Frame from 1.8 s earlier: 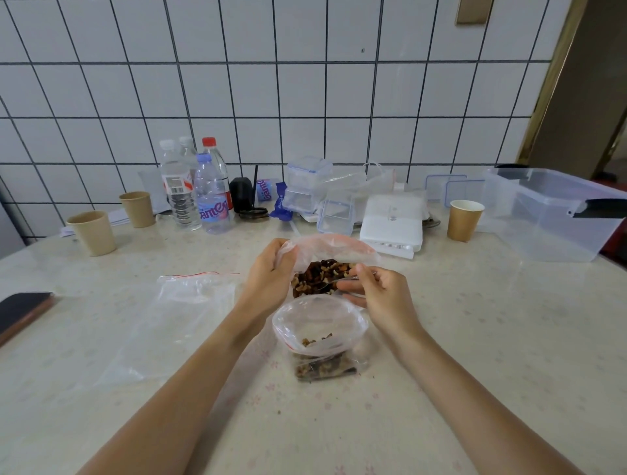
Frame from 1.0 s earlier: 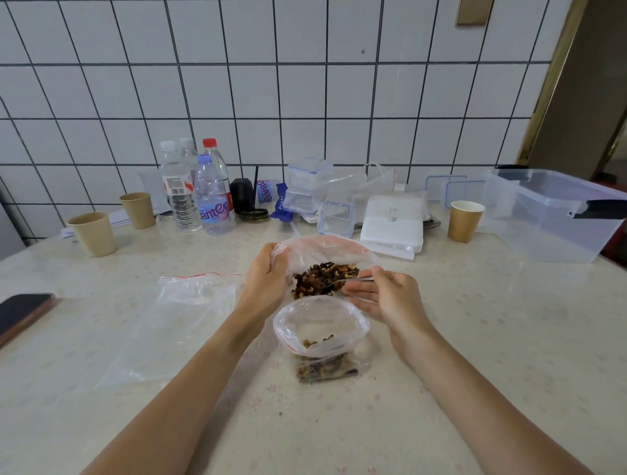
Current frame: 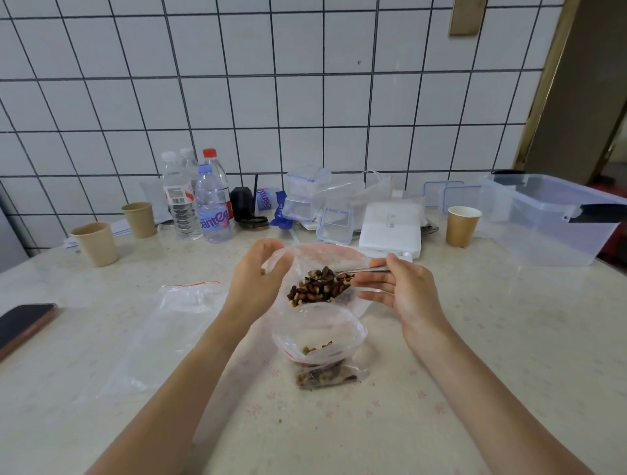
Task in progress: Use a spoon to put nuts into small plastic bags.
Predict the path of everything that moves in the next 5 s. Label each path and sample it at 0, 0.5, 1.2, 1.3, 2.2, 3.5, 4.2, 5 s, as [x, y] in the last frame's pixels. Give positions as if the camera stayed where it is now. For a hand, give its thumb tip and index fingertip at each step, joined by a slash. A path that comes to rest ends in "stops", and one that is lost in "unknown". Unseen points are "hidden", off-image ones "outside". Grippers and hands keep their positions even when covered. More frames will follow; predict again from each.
metal spoon: [355, 271] [364, 283] [351, 282] [355, 277] [351, 286] [352, 274] [362, 303] [361, 278]
left hand: [287, 251]/[281, 241] [302, 302]/[298, 319] [294, 303]/[293, 315] [289, 293]/[288, 308] [294, 261]/[305, 271] [281, 258]/[270, 255] [321, 303]/[316, 312] [306, 277]/[300, 292]
right hand: [388, 257]/[367, 267] [403, 238]/[384, 263] [395, 239]/[373, 267] [401, 245]/[378, 266] [372, 263]/[357, 281] [390, 263]/[369, 272] [392, 241]/[379, 276] [413, 237]/[389, 262]

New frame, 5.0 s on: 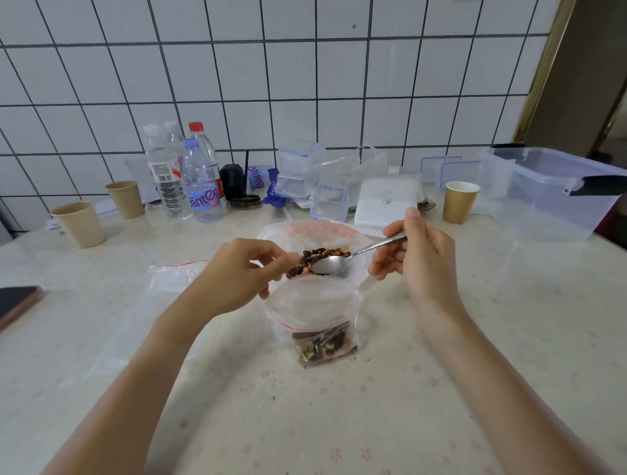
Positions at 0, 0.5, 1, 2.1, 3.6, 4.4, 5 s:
metal spoon: [357, 254] [346, 261] [345, 266] [347, 254] [359, 266] [337, 269] [338, 266]
left hand: [298, 253]/[293, 269] [281, 250]/[269, 269] [276, 249]/[282, 266] [271, 237]/[273, 240] [297, 259]/[286, 274] [281, 262]/[277, 264] [278, 250]/[273, 241]
right hand: [411, 210]/[386, 236] [369, 237]/[359, 254] [361, 244]/[346, 263] [387, 237]/[363, 251] [408, 207]/[384, 242] [346, 250]/[336, 270] [364, 245]/[346, 261]

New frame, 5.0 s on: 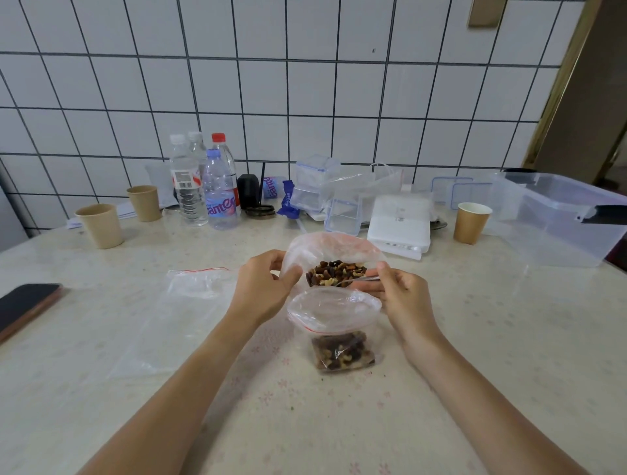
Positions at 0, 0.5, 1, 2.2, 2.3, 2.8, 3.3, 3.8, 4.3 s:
metal spoon: [357, 280] [359, 274] [385, 265] [368, 284] [359, 285] [362, 292] hidden hidden hidden
left hand: [296, 262]/[291, 253] [297, 250]/[289, 249] [314, 255]/[300, 272] [321, 282]/[318, 297] [322, 284]/[318, 299] [299, 266]/[293, 287] [314, 306]/[320, 309] [311, 302]/[309, 309] [305, 297]/[304, 302]
right hand: [382, 262]/[363, 276] [390, 259]/[370, 271] [431, 229]/[406, 251] [395, 264]/[378, 281] [386, 268]/[380, 295] [386, 262]/[387, 285] [359, 307]/[356, 320] [374, 285]/[365, 289] [365, 306]/[368, 308]

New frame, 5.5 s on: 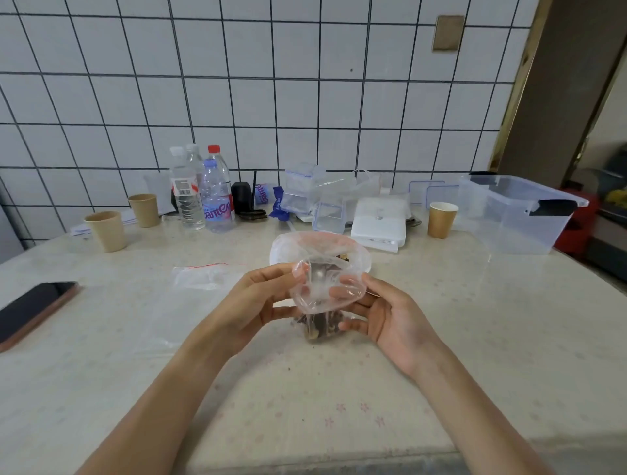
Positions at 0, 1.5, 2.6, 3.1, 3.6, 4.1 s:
small clear zip bag with nuts: [324, 302] [321, 309] [322, 305] [321, 303] [318, 299] [320, 290]
left hand: [306, 274]/[314, 276] [289, 286]/[290, 283] [300, 273]/[294, 288] [299, 276]/[291, 276] [310, 260]/[295, 271] [284, 236]/[282, 223]
right hand: [360, 277]/[336, 281] [357, 302]/[374, 312] [355, 282]/[347, 296] [353, 287]/[360, 288] [342, 259]/[351, 272] [357, 253]/[355, 246]

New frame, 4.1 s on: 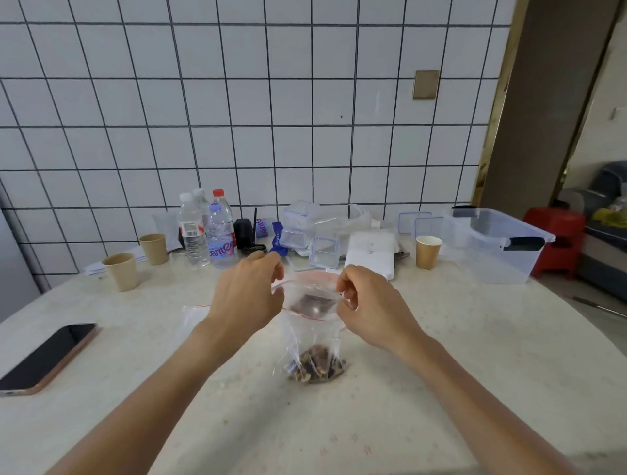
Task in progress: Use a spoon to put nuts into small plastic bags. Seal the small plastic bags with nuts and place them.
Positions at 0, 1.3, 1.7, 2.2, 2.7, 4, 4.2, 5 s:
small clear zip bag with nuts: [313, 332] [315, 330] [321, 329] [321, 329] [320, 327] [411, 263] [406, 272] [406, 271]
left hand: [282, 285]/[280, 274] [297, 294]/[285, 285] [298, 291]/[292, 283] [293, 292]/[283, 279] [291, 330]/[286, 282] [358, 362]/[361, 359] [359, 362]/[362, 358] [238, 302]/[240, 302]
right hand: [344, 300]/[342, 294] [332, 302]/[344, 294] [346, 288]/[357, 285] [343, 290]/[363, 279] [344, 316]/[354, 278] [426, 268]/[413, 279] [419, 273]/[414, 282] [308, 357]/[304, 356]

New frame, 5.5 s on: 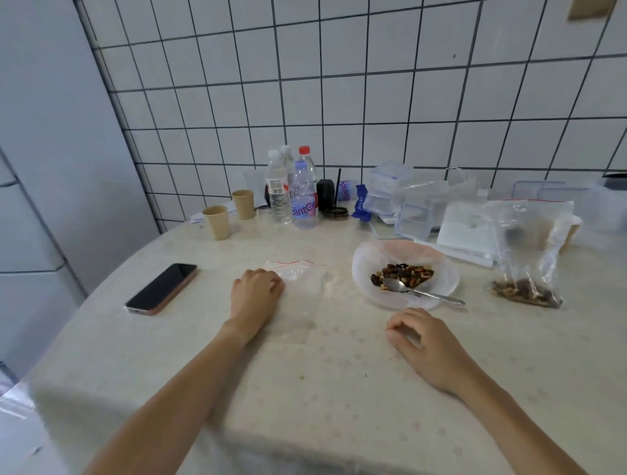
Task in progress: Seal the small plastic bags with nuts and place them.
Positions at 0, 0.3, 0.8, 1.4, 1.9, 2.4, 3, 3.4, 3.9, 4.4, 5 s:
empty clear zip bag: [292, 299] [297, 291] [394, 299] [415, 307] [416, 303] [433, 284] [429, 267] [426, 260] [427, 263] [427, 268] [423, 262]
left hand: [277, 281]/[279, 285] [286, 260]/[287, 258] [382, 271]/[384, 260] [393, 259]/[385, 257] [367, 256]/[364, 256] [398, 253]/[406, 255] [411, 278]/[388, 268] [387, 246]/[373, 253] [391, 265]/[391, 256] [386, 267]/[390, 267] [389, 265]/[383, 267]
right hand: [389, 333]/[387, 335] [387, 332]/[385, 332] [427, 246]/[404, 259] [436, 261]/[419, 270] [461, 265]/[460, 263] [470, 255]/[463, 263] [435, 283]/[446, 280] [455, 268]/[467, 270] [457, 271]/[449, 264] [456, 270]/[445, 265] [437, 281]/[452, 279]

